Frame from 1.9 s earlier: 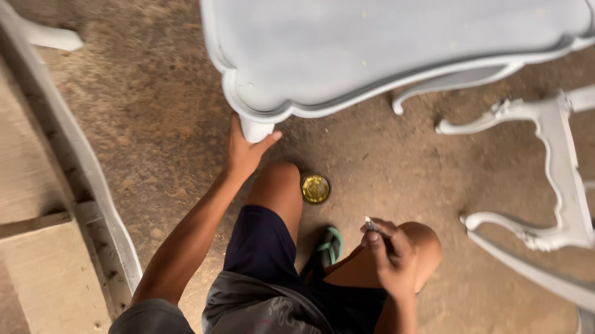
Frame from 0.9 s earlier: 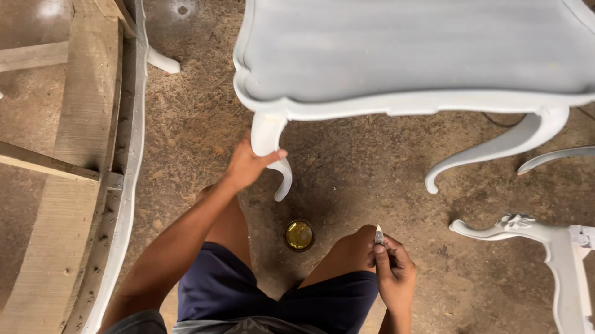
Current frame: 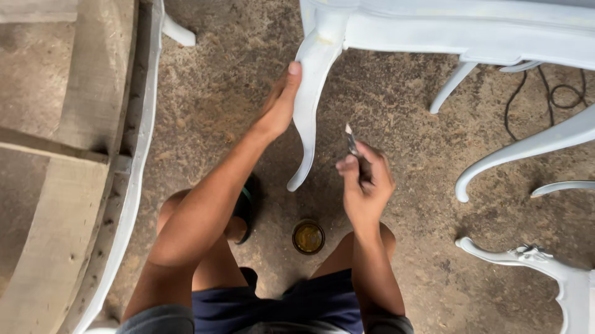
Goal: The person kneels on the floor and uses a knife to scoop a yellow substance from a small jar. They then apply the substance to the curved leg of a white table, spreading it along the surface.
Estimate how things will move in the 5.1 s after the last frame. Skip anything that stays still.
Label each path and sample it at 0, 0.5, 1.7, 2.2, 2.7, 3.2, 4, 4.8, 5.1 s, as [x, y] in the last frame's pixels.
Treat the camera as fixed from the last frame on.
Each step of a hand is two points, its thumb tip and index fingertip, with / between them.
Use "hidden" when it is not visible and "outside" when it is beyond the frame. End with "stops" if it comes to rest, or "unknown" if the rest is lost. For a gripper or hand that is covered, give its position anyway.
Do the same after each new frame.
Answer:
small knife with dark handle: [353, 147] [327, 105] [346, 109] [338, 108] [344, 110] [343, 112] [406, 93] [430, 75] [430, 76]
white table with curved legs: [446, 37] [441, 36] [442, 41] [439, 44] [439, 45] [444, 46] [453, 46] [465, 49] [461, 47]
left hand: [292, 66]/[304, 60] [292, 53]/[316, 82] [292, 58]/[321, 83] [294, 59]/[320, 91] [293, 58]/[319, 92] [292, 59]/[321, 87] [297, 62]/[314, 64] [302, 68]/[319, 77] [301, 63]/[320, 74]
right hand: [352, 158]/[356, 144] [326, 110]/[326, 89] [340, 120]/[335, 97] [334, 122]/[326, 96] [336, 119]/[326, 94] [342, 122]/[331, 98] [398, 89]/[391, 70] [404, 71]/[388, 58] [407, 81]/[388, 59]

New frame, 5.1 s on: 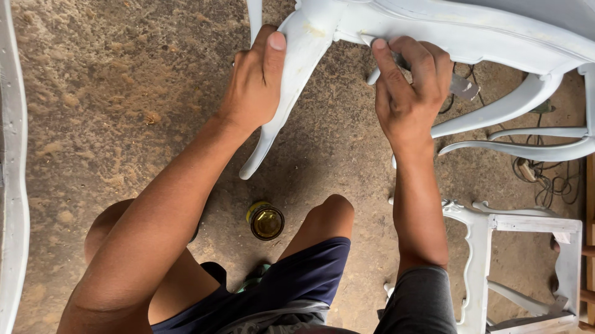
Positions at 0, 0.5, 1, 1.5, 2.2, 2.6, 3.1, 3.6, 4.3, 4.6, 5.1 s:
small knife with dark handle: [415, 64] [422, 54] [426, 56] [410, 62] [360, 69] [359, 88] [358, 79] [353, 78] [338, 48] [344, 50] [352, 65]
white table with curved legs: [446, 35] [450, 33] [446, 32] [449, 35] [432, 34] [434, 30] [427, 36] [426, 36] [432, 41] [427, 47] [282, 69]
left hand: [271, 37]/[283, 47] [274, 37]/[284, 41] [273, 37]/[284, 41] [269, 37]/[281, 39] [256, 32]/[273, 48] [254, 22]/[272, 38] [252, 29]/[267, 45] [250, 30]/[268, 45] [254, 36]/[271, 49] [255, 36]/[272, 51] [255, 30]/[273, 46]
right hand: [386, 65]/[375, 41] [395, 62]/[375, 40] [395, 56]/[378, 35] [390, 53]/[370, 37] [345, 62]/[354, 47] [353, 91]/[365, 72] [353, 87]/[362, 63] [351, 87]/[358, 61] [323, 54]/[334, 21] [329, 60]/[341, 31] [334, 61]/[343, 33]

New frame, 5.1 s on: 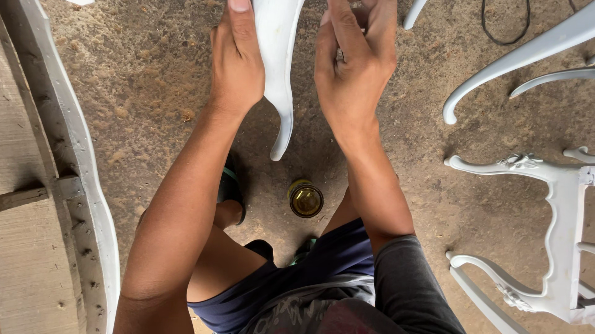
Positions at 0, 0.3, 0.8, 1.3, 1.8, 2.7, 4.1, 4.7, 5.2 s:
small knife with dark handle: [351, 19] [347, 15] hidden hidden hidden hidden hidden [391, 49] [364, 7]
white table with curved legs: [279, 42] [278, 39] [282, 37] [284, 41] [286, 45] [290, 38] stops
left hand: [236, 7]/[267, 18] [233, 6]/[266, 14] outside/[271, 10] [244, 5]/[270, 12] [249, 12]/[272, 20] [249, 11]/[276, 7] [259, 9]/[279, 24] [257, 12]/[280, 27] [256, 5]/[280, 23]
right hand: [331, 19]/outside [330, 6]/outside outside [332, 9]/outside [335, 30]/outside [341, 12]/outside [375, 2]/outside [370, 17]/outside [354, 11]/outside

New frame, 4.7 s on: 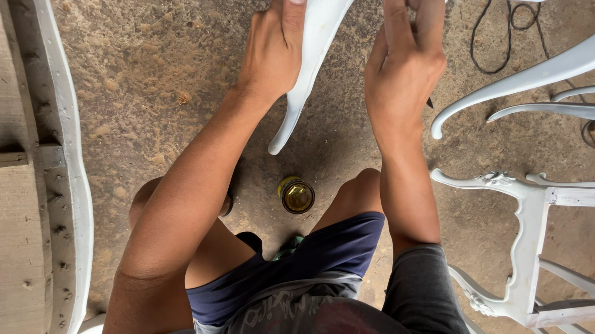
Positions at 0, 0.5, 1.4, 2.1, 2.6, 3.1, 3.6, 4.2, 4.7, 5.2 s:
small knife with dark handle: [414, 56] [394, 13] hidden hidden [388, 17] hidden hidden [367, 28] [366, 30] [367, 23]
left hand: [291, 1]/[304, 20] outside/[305, 16] outside/[304, 6] outside/[301, 19] [295, 2]/[305, 17] [298, 1]/[307, 16] [300, 1]/[307, 27] [284, 5]/outside [278, 4]/outside [278, 10]/[296, 1]
right hand: [397, 23]/outside [383, 15]/outside [371, 28]/outside [384, 21]/outside [375, 25]/outside [415, 22]/outside [410, 31]/outside [362, 51]/[363, 19] [357, 53]/[361, 18] [363, 45]/[365, 15]

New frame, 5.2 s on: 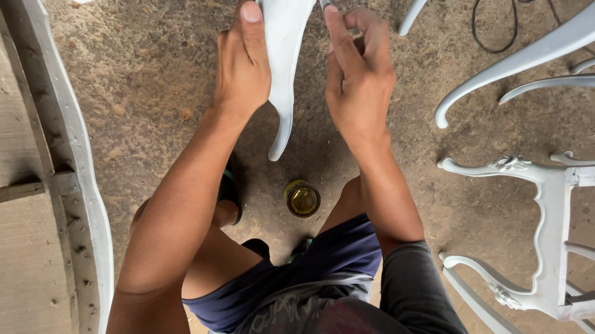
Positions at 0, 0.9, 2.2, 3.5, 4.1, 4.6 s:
small knife with dark handle: [338, 22] [342, 27] [349, 40] [343, 43] [356, 49] [354, 50]
white table with curved legs: [284, 42] [284, 44] [281, 41] outside outside outside
left hand: [246, 23]/[269, 10] [246, 16]/[275, 14] [245, 17]/[269, 14] [278, 37]/[262, 6] [276, 26]/outside [281, 31]/outside
right hand: [339, 45]/[333, 16] [335, 51]/[332, 10] [356, 49]/[347, 20] [333, 47]/[339, 29] [354, 62]/[358, 42] [350, 57]/[354, 35]

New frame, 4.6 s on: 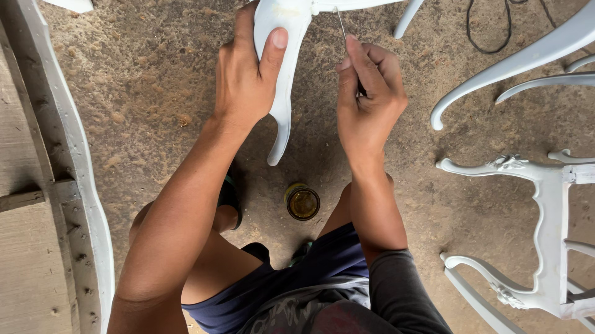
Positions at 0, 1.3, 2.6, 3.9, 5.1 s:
small knife with dark handle: [350, 54] [354, 180] [344, 180] [327, 222] [329, 214]
white table with curved legs: [358, 4] [397, 61] [391, 85] [435, 126] [435, 126]
left hand: [278, 37]/[263, 3] [295, 112]/[262, 61] [245, 142]/[223, 123] [313, 217]/[321, 198] [314, 203]/[323, 187]
right hand: [346, 61]/[350, 40] [348, 173]/[347, 176] [347, 185]/[343, 168] [317, 226]/[322, 218] [323, 221]/[328, 213]

